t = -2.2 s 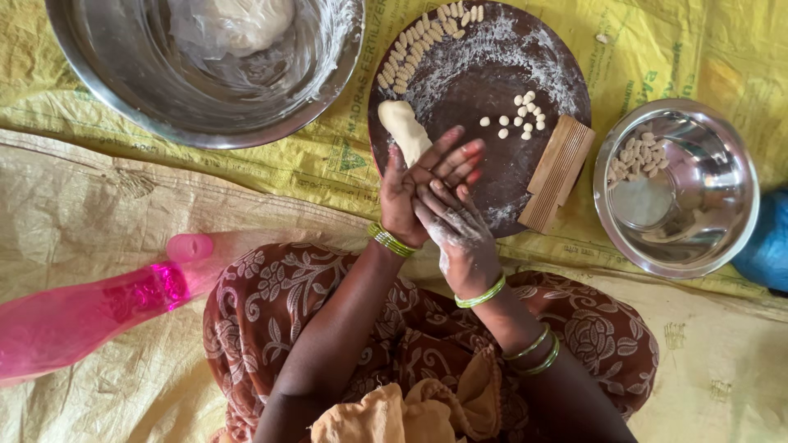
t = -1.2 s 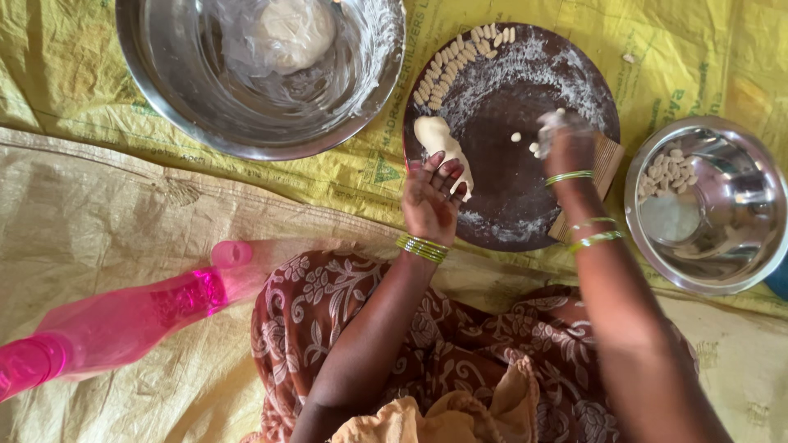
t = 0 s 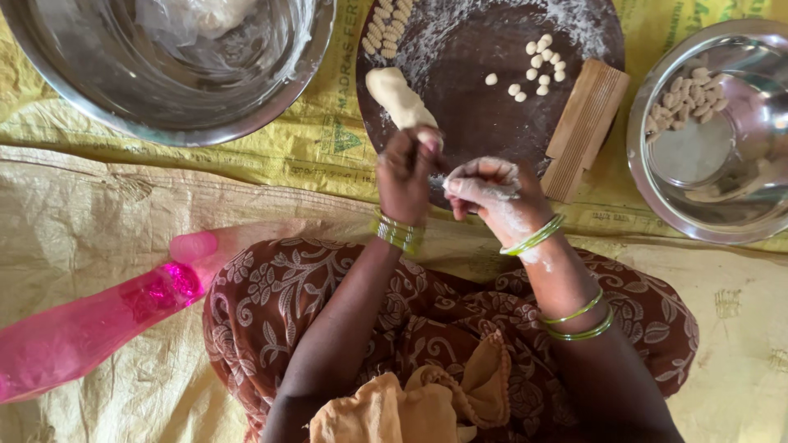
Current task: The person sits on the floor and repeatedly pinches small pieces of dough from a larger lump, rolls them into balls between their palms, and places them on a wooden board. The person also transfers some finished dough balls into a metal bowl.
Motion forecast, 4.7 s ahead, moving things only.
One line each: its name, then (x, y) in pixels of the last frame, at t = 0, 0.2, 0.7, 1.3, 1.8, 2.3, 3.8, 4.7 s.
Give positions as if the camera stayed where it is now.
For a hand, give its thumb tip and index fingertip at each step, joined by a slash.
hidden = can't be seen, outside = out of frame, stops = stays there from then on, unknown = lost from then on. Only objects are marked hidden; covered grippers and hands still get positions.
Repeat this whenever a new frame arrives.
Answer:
small dough ball: (427, 138) (419, 142) (399, 150) hidden hidden (550, 88) stops
left hand: (430, 138)/(436, 132) (395, 117)/(400, 107) (385, 136)/(408, 119) (369, 115)/(420, 115) (349, 124)/(390, 109) (344, 124)/(385, 109) (390, 121)/(445, 126) (333, 126)/(406, 86)
right hand: (461, 186)/(455, 185) (468, 138)/(457, 137) (474, 157)/(454, 113) (439, 161)/(439, 161) (503, 128)/(503, 120) (542, 115)/(525, 111) (442, 216)/(433, 199) (448, 224)/(413, 175)

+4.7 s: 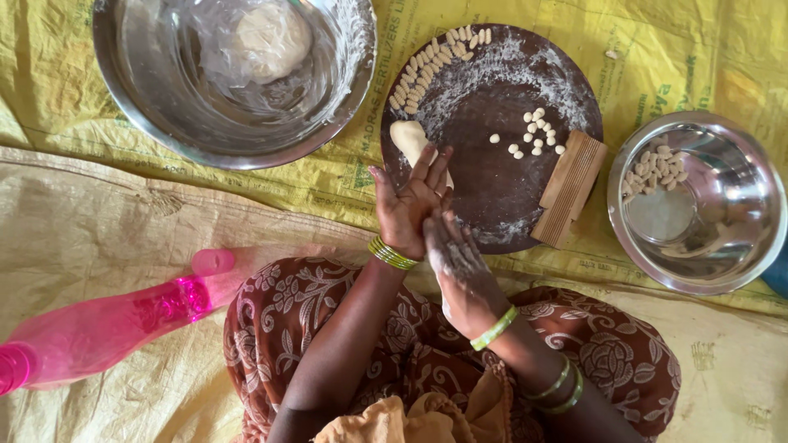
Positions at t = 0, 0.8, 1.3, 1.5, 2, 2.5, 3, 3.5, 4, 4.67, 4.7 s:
left hand: (370, 168)/(432, 141) (375, 171)/(439, 147) (369, 170)/(422, 152) (362, 175)/(408, 155) (443, 195)/(440, 188) (430, 168)/(444, 179) (425, 163)/(468, 152) (406, 170)/(471, 166) (388, 172)/(457, 153) (377, 170)/(448, 147) (375, 170)/(445, 146)
right hand: (462, 264)/(435, 217) (456, 255)/(430, 223) (467, 220)/(477, 214) (502, 187)/(520, 170) (439, 211)/(445, 192) (460, 235)/(460, 226) (469, 262)/(441, 230) (455, 251)/(437, 207) (449, 265)/(428, 214) (455, 242)/(439, 203) (456, 240)/(439, 205)

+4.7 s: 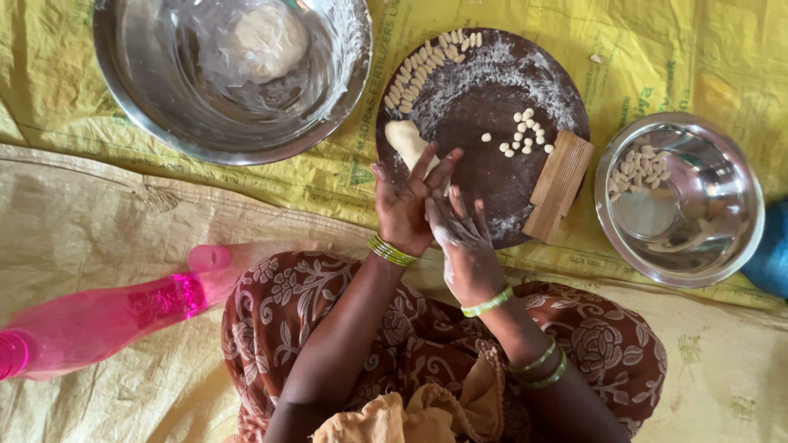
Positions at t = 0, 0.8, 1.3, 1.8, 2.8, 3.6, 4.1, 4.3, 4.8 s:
small dough ball: hidden (478, 210) (527, 128) hidden hidden hidden hidden hidden hidden
small dough ball: hidden hidden hidden hidden (469, 206) (416, 168) (431, 175) (436, 178) (451, 185)
left hand: (368, 164)/(436, 143) (452, 185)/(473, 158) (431, 164)/(453, 143) (420, 165)/(436, 143) (471, 213)/(478, 196) (420, 168)/(422, 163) (411, 170)/(405, 166) (419, 173)/(418, 168) (443, 187)/(439, 173)
right hand: (447, 234)/(431, 199) (494, 209)/(477, 202) (517, 137)/(526, 134) (489, 161)/(485, 158) (479, 207)/(475, 207) (463, 212)/(459, 213) (449, 226)/(434, 198) (452, 213)/(444, 208) (456, 196)/(458, 179)

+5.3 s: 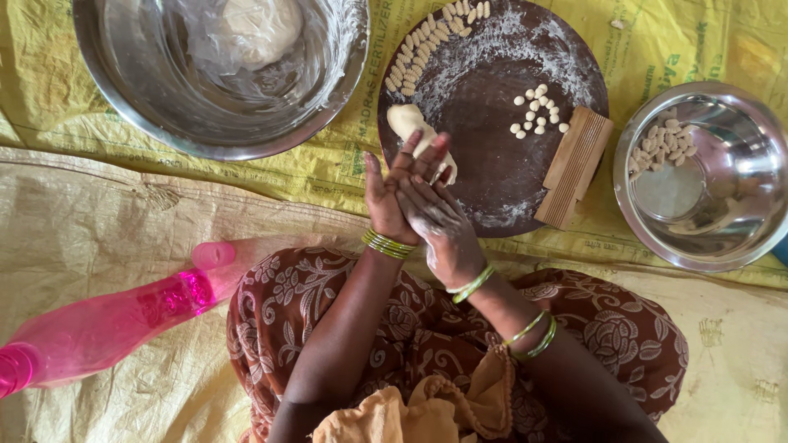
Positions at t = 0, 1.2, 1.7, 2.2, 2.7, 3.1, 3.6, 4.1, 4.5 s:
left hand: (362, 155)/(420, 130) (351, 157)/(395, 138) (362, 157)/(402, 142) (365, 158)/(406, 149) (364, 157)/(404, 146) (372, 156)/(409, 143) (420, 162)/(440, 166) (440, 161)/(444, 160) (426, 153)/(455, 168)
right hand: (421, 211)/(400, 193) (486, 172)/(479, 181) (451, 175)/(452, 171) (438, 179)/(442, 172) (481, 156)/(480, 159) (476, 173)/(464, 170) (458, 175)/(458, 170) (459, 196)/(466, 186) (490, 191)/(478, 186)

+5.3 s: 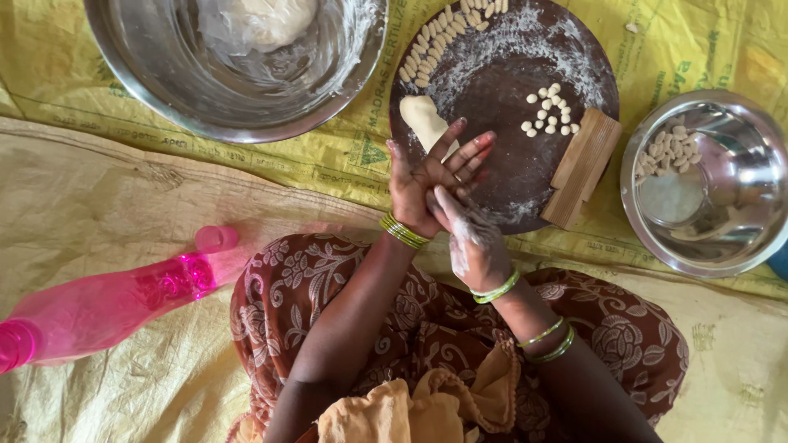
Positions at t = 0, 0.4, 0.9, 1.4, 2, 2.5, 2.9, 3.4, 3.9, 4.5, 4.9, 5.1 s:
elongated dough lump: (426, 124) (426, 124) (426, 124) (426, 124) (426, 124) (426, 124) (426, 124) (426, 124) (426, 124) (432, 135) (431, 137) (410, 117)
small dough ball: hidden hidden hidden hidden hidden (450, 194) (496, 184) (535, 163) (568, 144) stops
left hand: (385, 141)/(461, 118) (372, 150)/(444, 121) (401, 148)/(454, 140) (393, 146)/(458, 134) (383, 135)/(438, 118) (402, 148)/(467, 142) (391, 149)/(442, 138) (383, 149)/(431, 139) (408, 154)/(435, 159) (435, 159)/(443, 166) (404, 147)/(444, 167) (401, 136)/(426, 144)
right hand: (457, 222)/(442, 185) (458, 223)/(444, 187) (450, 208)/(444, 174) (454, 193)/(451, 187) (438, 222)/(425, 188) (448, 198)/(447, 183) (508, 182)/(491, 180) (516, 175)/(514, 162) (457, 176)/(465, 167) (452, 189)/(456, 185) (459, 211)/(473, 222) (477, 214)/(479, 213)

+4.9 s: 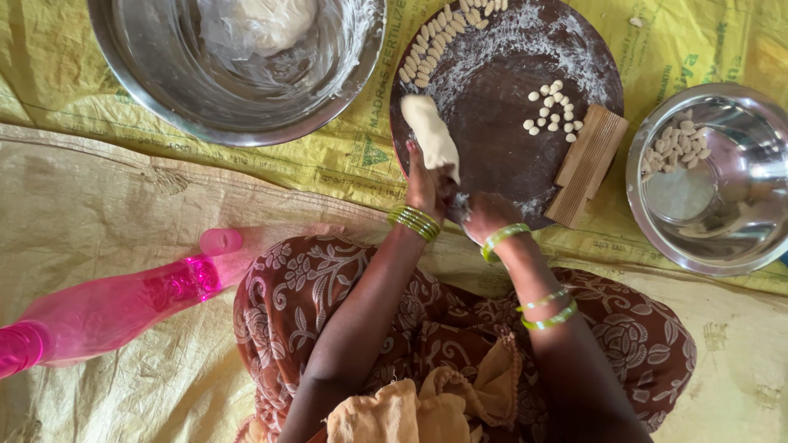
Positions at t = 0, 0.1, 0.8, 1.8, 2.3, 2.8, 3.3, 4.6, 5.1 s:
elongated dough lump: (431, 135) (410, 115) (416, 117) (419, 129) stops
small dough piece: hidden hidden (505, 201) (510, 178) (506, 177) (498, 180) hidden (504, 199) (531, 178)
left hand: (405, 146)/(446, 164) (401, 135)/(426, 142) (445, 178)/(440, 132) (483, 182)/(489, 162) (493, 189)/(499, 164) (491, 175)/(494, 169) (499, 192)/(510, 175) (496, 190)/(493, 177) (411, 144)/(413, 143)
right hand: (462, 209)/(475, 219) (479, 211)/(481, 210) (513, 212)/(504, 188) (515, 185)/(511, 167) (514, 183)/(519, 176) (516, 184)/(506, 179) (515, 183)/(515, 169) (515, 197)/(529, 191) (547, 179)/(548, 181)

